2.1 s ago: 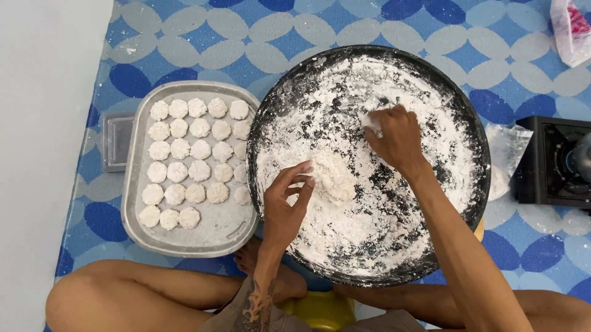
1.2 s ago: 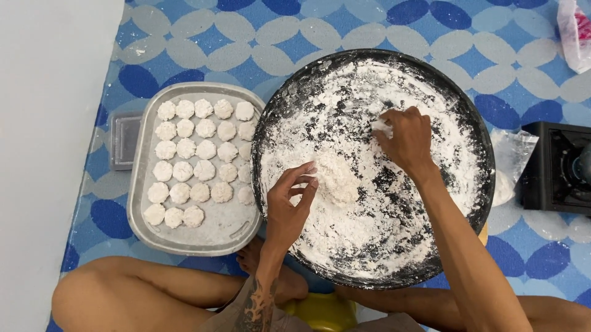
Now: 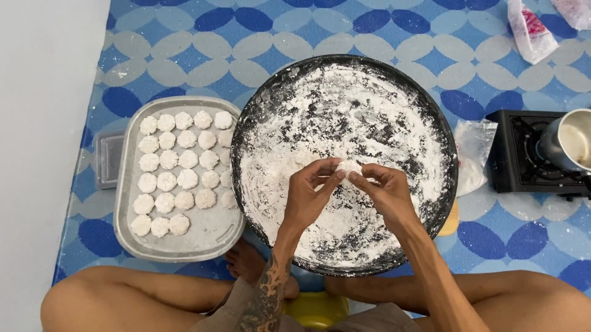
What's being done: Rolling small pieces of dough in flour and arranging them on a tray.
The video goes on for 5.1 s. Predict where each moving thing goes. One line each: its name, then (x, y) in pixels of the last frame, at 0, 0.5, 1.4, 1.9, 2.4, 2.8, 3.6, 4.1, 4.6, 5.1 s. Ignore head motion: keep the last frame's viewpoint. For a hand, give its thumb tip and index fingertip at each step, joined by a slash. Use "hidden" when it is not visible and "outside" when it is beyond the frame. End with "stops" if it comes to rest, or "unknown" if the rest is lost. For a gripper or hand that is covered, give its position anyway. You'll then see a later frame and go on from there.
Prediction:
small floured dough piece: (349, 169) (349, 170) (347, 172) (349, 169) (340, 168) (269, 176) (208, 218) (201, 219) stops
left hand: (346, 174)/(343, 161) (347, 179)/(338, 159) (343, 177)/(337, 161) (344, 177)/(337, 160) (326, 176)/(319, 157) (245, 183)/(246, 167) (193, 218)/(194, 209) (180, 210)/(187, 204) (279, 181)/(270, 154) (313, 182)/(289, 151)
right hand: (350, 177)/(351, 174) (350, 175)/(352, 173) (347, 182)/(348, 175) (346, 178)/(347, 169) (344, 174)/(346, 166) (259, 187)/(267, 173) (205, 225)/(210, 214) (198, 226)/(202, 209) (300, 172)/(295, 149) (301, 173)/(294, 151)

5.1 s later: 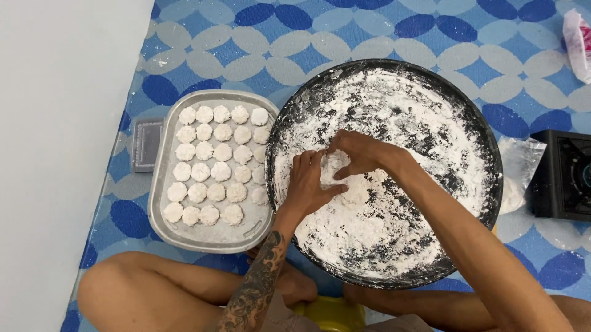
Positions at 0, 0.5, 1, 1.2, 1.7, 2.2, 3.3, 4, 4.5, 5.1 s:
small floured dough piece: hidden hidden (345, 166) (345, 169) (354, 157) (360, 153) (363, 159) (391, 147) (403, 174) (386, 184)
left hand: (348, 188)/(325, 154) (347, 192)/(328, 161) (343, 187)/(335, 163) (339, 181)/(337, 166) (341, 180)/(336, 169) (346, 182)/(338, 167) (349, 178)/(345, 176) (340, 175)/(339, 169) (355, 181)/(354, 150) (378, 188)/(378, 176)
right hand: (336, 179)/(330, 155) (339, 178)/(327, 161) (347, 176)/(339, 156) (345, 182)/(340, 161) (350, 167)/(350, 157) (353, 164)/(352, 156) (355, 168)/(352, 158) (384, 159)/(382, 146) (400, 187)/(395, 168) (393, 190)/(399, 174)

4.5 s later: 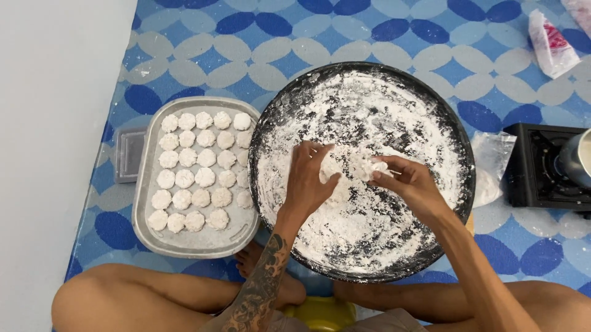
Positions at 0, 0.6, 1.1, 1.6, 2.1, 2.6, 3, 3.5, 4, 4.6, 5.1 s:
small floured dough piece: (379, 169) (363, 178) (359, 177) (356, 184) (348, 195) (350, 182) (350, 184) (352, 188) (358, 176) (369, 177) (354, 187)
left hand: (335, 178)/(332, 148) (354, 183)/(354, 171) (350, 185)/(350, 172) (351, 191)/(351, 178) (350, 202)/(359, 182) (346, 188)/(345, 175) (346, 192)/(337, 169) (346, 189)/(351, 173) (349, 182)/(349, 175) (356, 202)/(365, 185) (351, 194)/(353, 175)
right hand: (376, 180)/(371, 163) (370, 184)/(375, 169) (371, 183)/(371, 171) (358, 187)/(356, 180) (360, 188)/(345, 193) (353, 195)/(358, 174) (355, 194)/(354, 181) (353, 202)/(348, 191) (360, 183)/(357, 178) (370, 181)/(365, 175) (360, 192)/(352, 191)

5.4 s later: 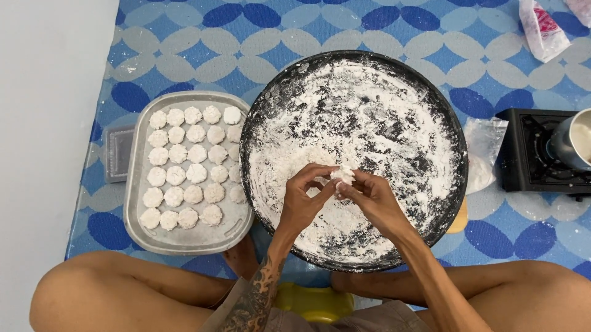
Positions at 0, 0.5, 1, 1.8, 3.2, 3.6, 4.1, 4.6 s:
right hand: (341, 188)/(334, 179) (346, 187)/(335, 179) (352, 185)/(343, 171) (349, 183)/(350, 171) (345, 180)/(343, 172) (350, 176)/(352, 173) (349, 177)/(342, 179) (340, 182)/(341, 183)

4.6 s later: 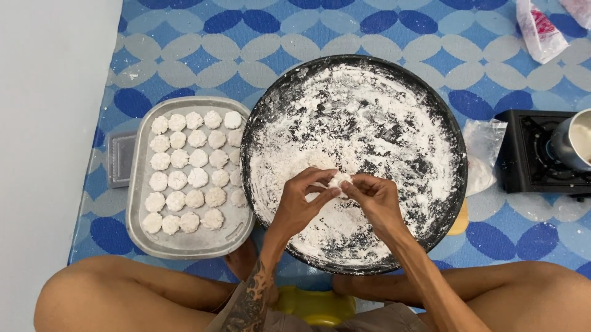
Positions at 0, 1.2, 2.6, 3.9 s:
left hand: (339, 191)/(338, 172) (339, 189)/(343, 179) (334, 179)/(335, 178) (335, 182)/(333, 175)
right hand: (340, 185)/(341, 185) (346, 196)/(352, 167) (343, 186)/(345, 172) (345, 186)/(344, 182)

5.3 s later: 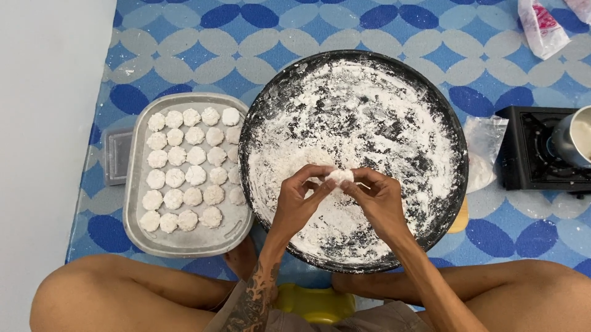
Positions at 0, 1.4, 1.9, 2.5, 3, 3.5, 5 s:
left hand: (339, 183)/(336, 170) (333, 182)/(344, 172) (337, 180)/(337, 170) (334, 185)/(320, 171) (338, 185)/(339, 177) (344, 184)/(341, 174) (333, 177)/(324, 162)
right hand: (343, 186)/(344, 178) (349, 191)/(350, 172) (352, 184)/(355, 168) (344, 196)/(347, 178) (347, 190)/(353, 174) (345, 191)/(355, 175) (346, 178)/(345, 170)

